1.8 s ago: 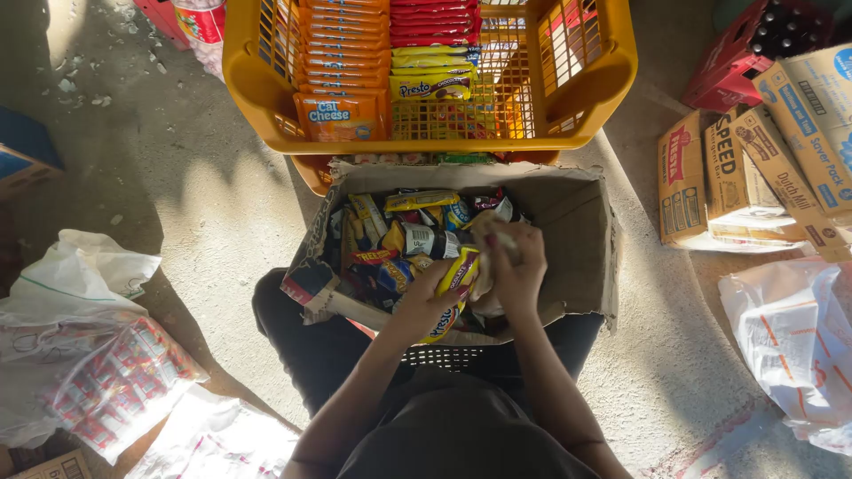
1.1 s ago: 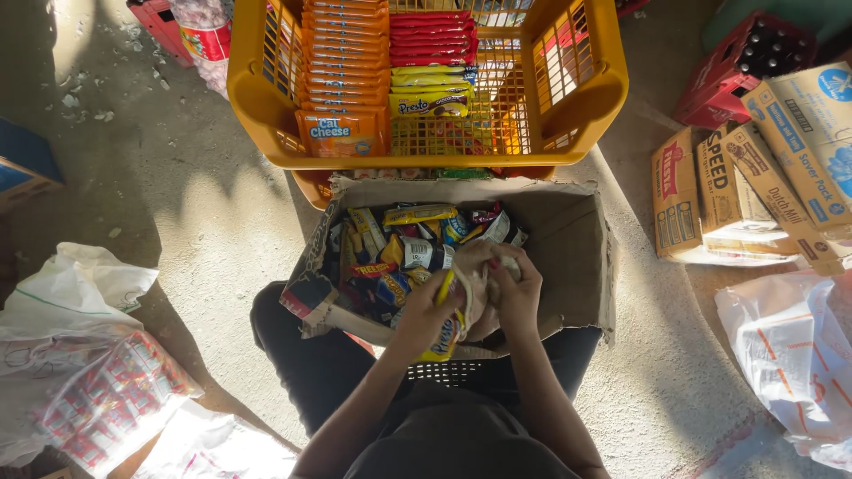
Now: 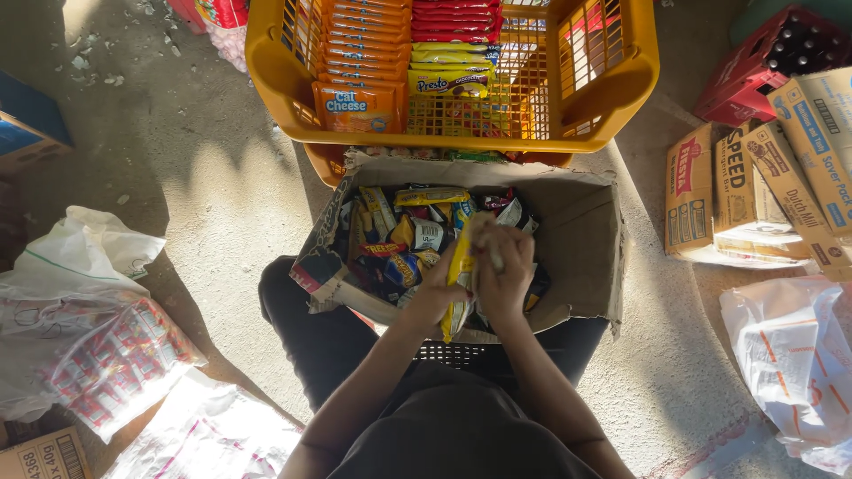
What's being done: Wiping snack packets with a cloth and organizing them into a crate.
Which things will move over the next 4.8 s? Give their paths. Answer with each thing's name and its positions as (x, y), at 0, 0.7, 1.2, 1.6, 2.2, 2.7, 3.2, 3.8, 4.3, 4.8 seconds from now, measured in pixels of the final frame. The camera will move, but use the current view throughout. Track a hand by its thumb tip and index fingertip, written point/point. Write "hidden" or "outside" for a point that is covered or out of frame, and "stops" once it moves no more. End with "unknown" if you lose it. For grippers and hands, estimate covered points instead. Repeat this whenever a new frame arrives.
yellow Presto snack packet: (458, 275) (445, 272) (449, 276) (445, 297) (455, 287) (451, 284) (448, 286) (449, 281) (443, 276) (438, 285)
beige wiping cloth: (487, 255) (463, 276) (462, 279) (473, 272) (475, 275) (476, 273) (492, 273) (473, 276) (465, 276) (467, 283)
left hand: (471, 298)/(469, 239) (451, 294)/(449, 236) (455, 297)/(454, 239) (455, 311)/(463, 257) (461, 303)/(466, 250) (456, 307)/(463, 249) (463, 282)/(462, 267) (456, 286)/(456, 269) (457, 289)/(458, 280) (444, 253)/(437, 261)
right hand: (485, 250)/(489, 231) (458, 280)/(458, 264) (461, 281)/(461, 266) (468, 276)/(473, 256) (471, 283)/(476, 262) (473, 282)/(477, 265) (491, 276)/(503, 246) (467, 277)/(468, 261) (457, 279)/(458, 263) (464, 272)/(465, 242)

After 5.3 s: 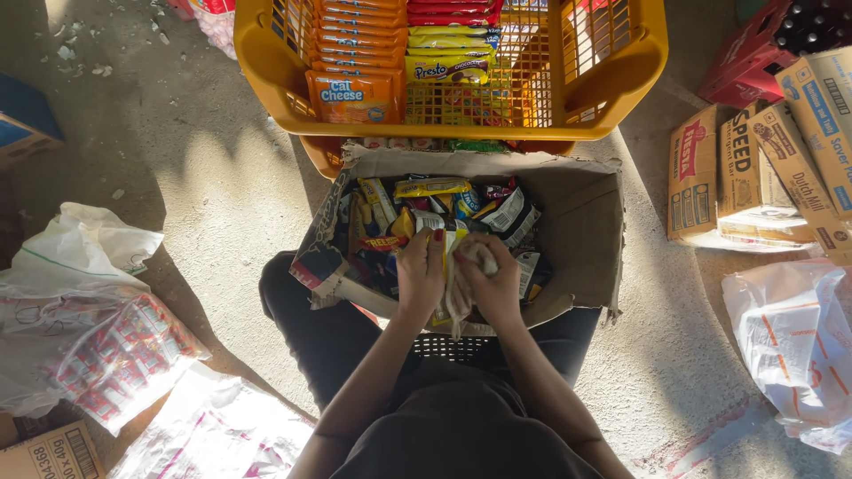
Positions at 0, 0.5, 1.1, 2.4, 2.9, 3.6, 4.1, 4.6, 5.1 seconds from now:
yellow Presto snack packet: (443, 270) (426, 253) (456, 225) (470, 237) (468, 234) (438, 232) (450, 260) (452, 249) (455, 251)
beige wiping cloth: (470, 271) (451, 310) (478, 268) (487, 273) (484, 274) (457, 315) (479, 275) (460, 297) (471, 293)
left hand: (439, 233)/(441, 239) (407, 206)/(416, 228) (457, 248)/(455, 247) (462, 258)/(468, 263) (457, 256)/(460, 257) (446, 248)/(423, 212) (444, 257)/(457, 238) (428, 248)/(446, 238) (435, 256)/(449, 234)
right hand: (463, 260)/(467, 240) (442, 301)/(447, 284) (473, 248)/(475, 241) (487, 253)/(487, 252) (481, 258)/(484, 254) (451, 306)/(460, 289) (479, 273)/(489, 256) (452, 294)/(458, 277) (467, 281)/(471, 271)

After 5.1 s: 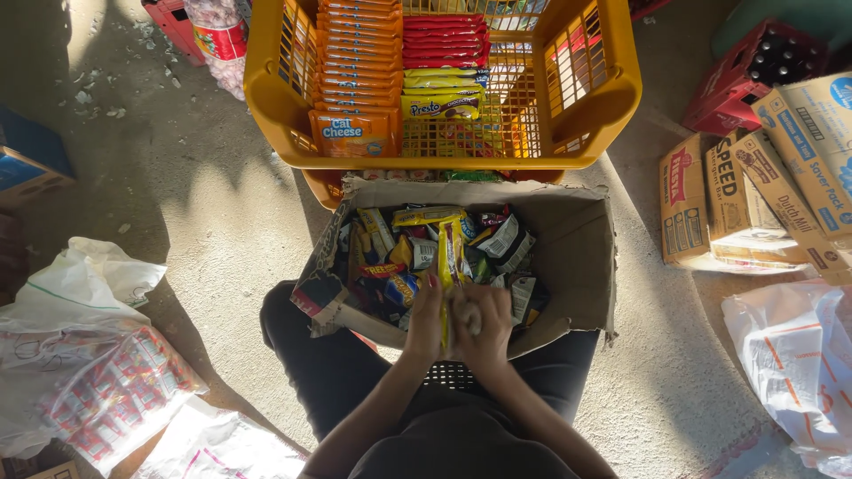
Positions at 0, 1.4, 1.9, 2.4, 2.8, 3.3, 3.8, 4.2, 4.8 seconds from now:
yellow Presto snack packet: (450, 273) (492, 313) (461, 294) (455, 295) (461, 294) (462, 308) (465, 324) (440, 290) (471, 328)
beige wiping cloth: (466, 314) (527, 276) (477, 320) (482, 313) (478, 313) (491, 311) (496, 307) (455, 351) (505, 299)
left hand: (430, 278)/(444, 256) (484, 347)/(496, 292) (456, 292)/(459, 281) (450, 278)/(455, 276) (455, 288)/(455, 289) (464, 293)/(462, 297) (462, 299)/(465, 288) (430, 273)/(427, 270) (468, 300)/(470, 286)
right hand: (462, 302)/(465, 292) (526, 268)/(534, 266) (477, 321)/(481, 307) (471, 313)/(485, 296) (473, 308)/(483, 294) (488, 307)/(504, 295) (494, 295)/(506, 285) (451, 345)/(459, 335) (504, 290)/(511, 285)

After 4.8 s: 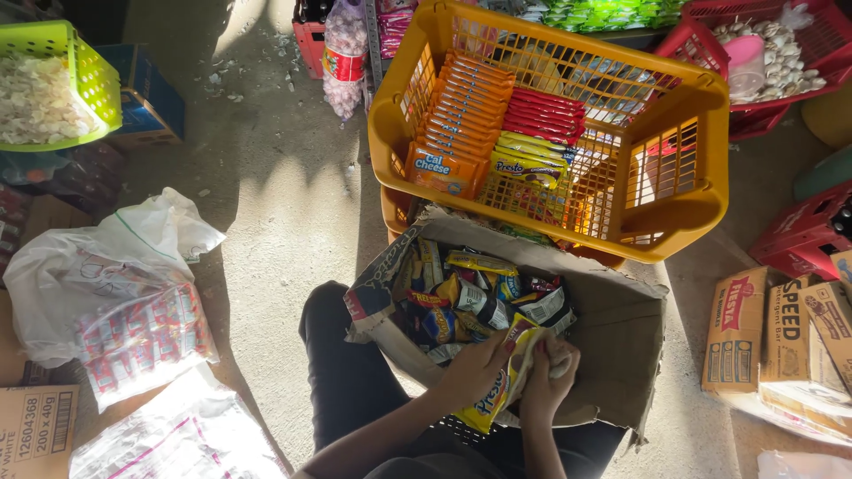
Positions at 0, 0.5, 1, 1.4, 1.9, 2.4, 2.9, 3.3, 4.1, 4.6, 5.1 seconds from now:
yellow Presto snack packet: (503, 373) (497, 363) (490, 332) (493, 357) (481, 319) (496, 363) (469, 327) (491, 360) (487, 333) (481, 347) (490, 328)
beige wiping cloth: (542, 357) (518, 363) (489, 380) (522, 347) (479, 377) (535, 338) (471, 390) (526, 342) (500, 349) (505, 347) (507, 341)
left hand: (510, 344)/(512, 332) (496, 333)/(504, 328) (482, 309)/(490, 308) (493, 330)/(498, 315) (471, 300)/(474, 291) (493, 336)/(497, 321) (461, 308)/(460, 292) (488, 336)/(489, 318) (482, 313)/(481, 298) (486, 320)/(484, 300) (486, 312)/(483, 289)
right hand: (543, 347)/(552, 345) (514, 356)/(525, 351) (492, 367)/(500, 363) (519, 342)/(529, 337) (478, 362)/(489, 356) (534, 326)/(545, 325) (469, 376)/(478, 369) (524, 332)/(532, 328) (502, 338)/(509, 333) (507, 339)/(512, 333) (509, 334)/(517, 326)

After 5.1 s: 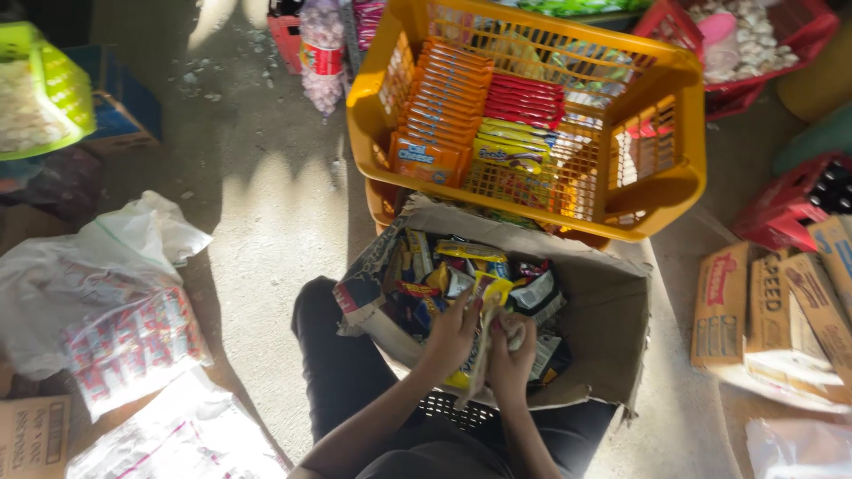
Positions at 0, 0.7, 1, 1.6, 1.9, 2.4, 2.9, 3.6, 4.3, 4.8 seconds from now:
yellow Presto snack packet: (479, 325) (485, 331) (473, 358) (478, 328) (477, 353) (470, 322) (479, 331) (489, 359) (484, 360) (465, 309)
beige wiping cloth: (497, 337) (487, 379) (498, 335) (481, 365) (508, 327) (470, 378) (493, 351) (522, 327) (512, 345) (471, 375)
left hand: (475, 310)/(470, 287) (481, 312)/(480, 294) (469, 330)/(469, 315) (469, 309)/(471, 295) (472, 329)/(477, 316) (460, 306)/(458, 289) (475, 313)/(475, 296) (489, 343)/(485, 314) (480, 339)/(478, 316) (456, 295)/(448, 276)
right hand: (498, 329)/(505, 321) (489, 366)/(497, 360) (496, 327)/(506, 320) (484, 352)/(494, 344) (507, 319)/(517, 315) (471, 365)/(479, 358) (496, 342)/(499, 336) (524, 318)/(524, 315) (513, 328)/(513, 322) (468, 363)/(478, 354)

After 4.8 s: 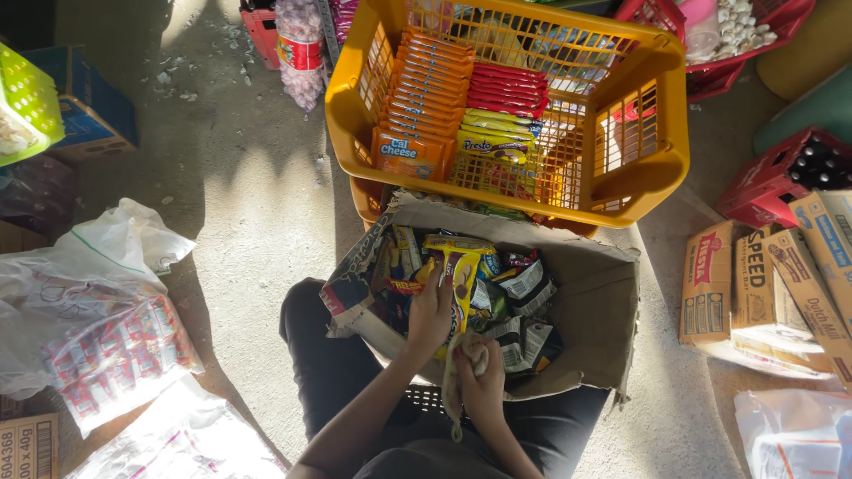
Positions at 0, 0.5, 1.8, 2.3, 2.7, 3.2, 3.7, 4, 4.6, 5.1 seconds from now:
yellow Presto snack packet: (457, 298) (482, 358) (455, 314) (471, 346) (468, 315) (471, 329) (466, 336) (487, 347) (531, 302) (537, 293)
beige wiping cloth: (465, 365) (527, 324) (456, 377) (483, 342) (473, 353) (520, 307) (522, 299) (514, 306) stops
left hand: (447, 285)/(439, 265) (477, 338)/(478, 316) (447, 297)/(442, 279) (465, 319)/(465, 302) (459, 300)/(459, 279) (469, 302)/(472, 282) (462, 328)/(506, 352) (469, 344)/(497, 346) (368, 342)/(363, 340) (317, 362)/(295, 352)
right hand: (461, 352)/(471, 343) (515, 318)/(522, 313) (459, 359)/(469, 350) (489, 331)/(496, 324) (474, 342)/(484, 332) (541, 296)/(547, 278) (496, 312)/(493, 299) (514, 338)/(512, 318) (554, 313)/(549, 313) (556, 308)/(555, 301)

